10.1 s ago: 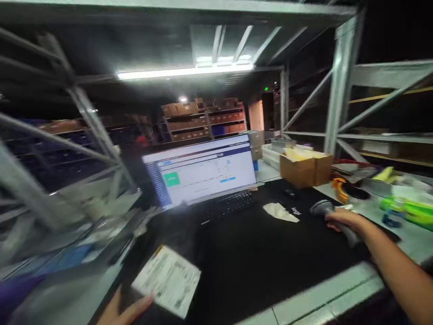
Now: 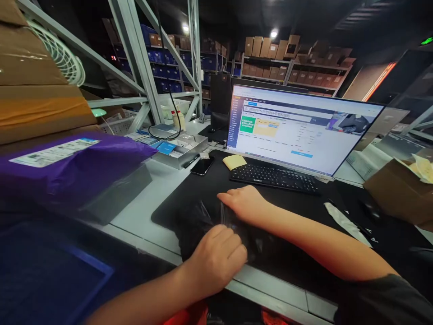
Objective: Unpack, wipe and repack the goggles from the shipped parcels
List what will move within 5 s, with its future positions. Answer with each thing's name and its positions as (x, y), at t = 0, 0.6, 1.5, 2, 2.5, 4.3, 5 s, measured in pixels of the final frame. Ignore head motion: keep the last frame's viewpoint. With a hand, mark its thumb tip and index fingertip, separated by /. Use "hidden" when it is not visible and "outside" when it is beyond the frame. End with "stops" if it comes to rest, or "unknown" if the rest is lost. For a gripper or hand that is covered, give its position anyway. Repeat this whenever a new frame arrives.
black plastic mailer bag: (216, 230) (212, 231) (216, 209) (169, 173) hidden (175, 174) (175, 174)
blue goggles box: hidden (240, 206) (296, 195) (314, 188) (279, 212) (257, 191) (259, 214)
left hand: (242, 249)/(239, 261) (225, 297)/(216, 257) (203, 232)/(204, 234) (165, 194)/(173, 185) unknown
right hand: (226, 203)/(219, 200) (265, 181)/(261, 174) (319, 222)/(274, 179) (320, 191)/(323, 173) (298, 235)/(291, 196) unknown

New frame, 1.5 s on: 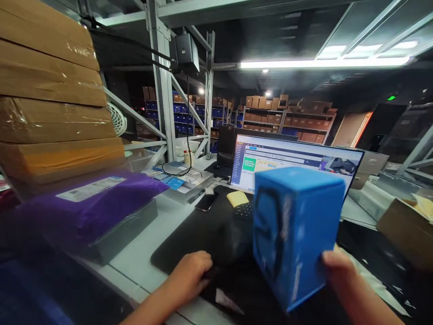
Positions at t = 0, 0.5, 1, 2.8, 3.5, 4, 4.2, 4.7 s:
black plastic mailer bag: (220, 253) (176, 210) hidden (182, 211) stops
blue goggles box: (296, 235) (318, 228) (287, 258) (261, 231) (265, 257) (250, 264) (243, 266) (225, 266)
black zippered goggles case: hidden hidden hidden hidden hidden (230, 283) (230, 283) (214, 273)
left hand: (205, 281)/(206, 284) (171, 232)/(179, 223) unknown
right hand: (318, 263)/(275, 218) (323, 231)/(325, 212) (311, 288)/(297, 237) unknown

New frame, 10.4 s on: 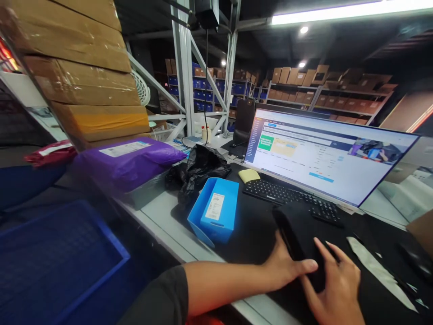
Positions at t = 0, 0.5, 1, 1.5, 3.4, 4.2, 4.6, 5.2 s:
black zippered goggles case: (298, 244) (285, 237) (280, 226) (296, 229) (278, 220) (286, 227) (288, 230) (290, 231)
grey drawstring goggles pouch: hidden hidden hidden hidden (278, 215) (291, 217) (288, 214) (297, 215)
left hand: (322, 273)/(297, 231) (275, 211)/(290, 221) (272, 206)/(284, 212) (295, 246)/(283, 206) (269, 207)/(282, 214) (289, 242)/(297, 229) (289, 239)/(295, 223) (290, 238)/(290, 227)
right hand: (305, 267)/(321, 238) (311, 254)/(316, 232) (288, 254)/(288, 268) (340, 249)/(333, 236) (294, 261)/(289, 266) (296, 227)/(295, 204) (293, 228)/(289, 210) (307, 226)/(306, 195)

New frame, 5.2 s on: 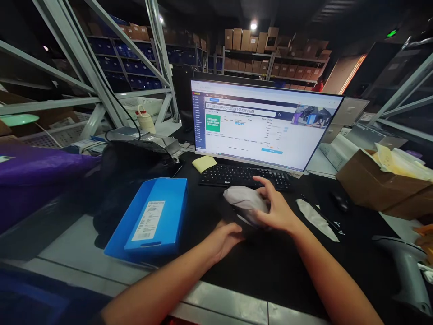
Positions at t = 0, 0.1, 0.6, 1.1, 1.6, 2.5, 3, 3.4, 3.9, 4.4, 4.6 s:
black zippered goggles case: (242, 219) (244, 224) (247, 219) (242, 227) (252, 239) (255, 243) (245, 243) (246, 232) hidden hidden hidden
grey drawstring goggles pouch: (246, 203) (246, 201) (300, 168) (312, 170) (299, 190) (244, 199) (218, 193) (229, 207) (246, 221) (247, 247) (246, 236)
left hand: (241, 229)/(242, 216) (239, 226)/(242, 217) (235, 220)/(237, 221) (233, 214)/(233, 221) (254, 224)/(255, 223) (236, 207)/(229, 190) (212, 204)/(207, 192) (211, 236)/(214, 197) (233, 241)/(233, 209) (243, 229)/(252, 219) (237, 220)/(248, 218)
right hand: (255, 212)/(252, 180) (258, 206)/(258, 178) (311, 177)/(313, 167) (326, 170)/(321, 162) (310, 195)/(301, 176) (286, 204)/(280, 190) (260, 273)/(249, 247) (267, 220)/(257, 211) (275, 228)/(269, 217) (254, 227)/(247, 221) (261, 226)/(247, 221)

